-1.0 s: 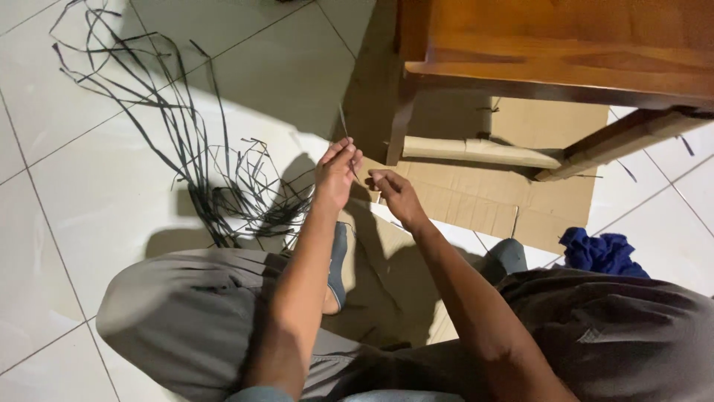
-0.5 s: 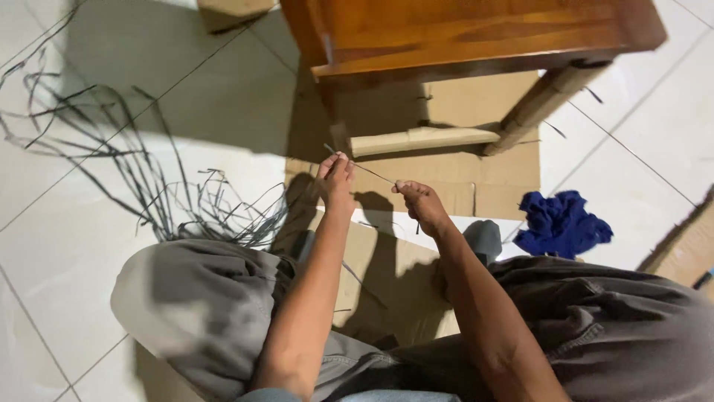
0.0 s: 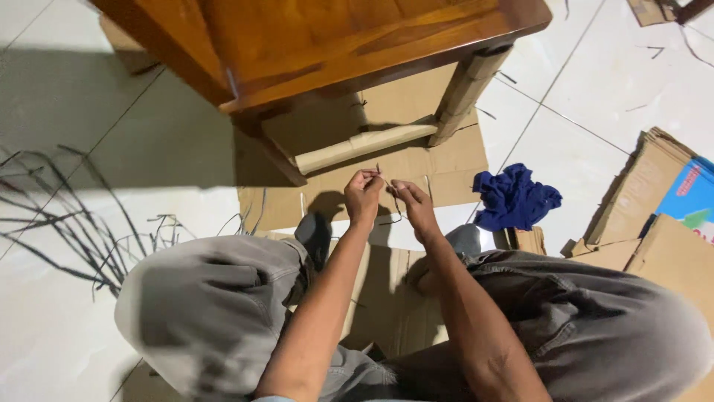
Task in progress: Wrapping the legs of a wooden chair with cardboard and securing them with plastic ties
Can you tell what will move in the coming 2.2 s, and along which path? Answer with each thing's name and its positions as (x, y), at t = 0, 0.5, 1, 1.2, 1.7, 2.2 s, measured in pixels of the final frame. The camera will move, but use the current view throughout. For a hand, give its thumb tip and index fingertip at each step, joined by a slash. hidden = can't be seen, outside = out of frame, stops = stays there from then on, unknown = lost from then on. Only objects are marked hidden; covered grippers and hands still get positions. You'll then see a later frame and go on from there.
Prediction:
black plastic tie: (395, 199) (420, 171) (432, 175) (427, 167) (410, 140) (409, 137)
left hand: (380, 176)/(378, 172) (398, 146)/(401, 141) (401, 140)/(403, 122) (395, 146)/(394, 132) (398, 139)/(395, 135) (401, 136)/(397, 127)
right hand: (397, 185)/(393, 183) (422, 179)/(424, 184) (434, 179)/(434, 182) (426, 169)/(426, 172) (415, 130)/(412, 137) (415, 118)/(417, 127)

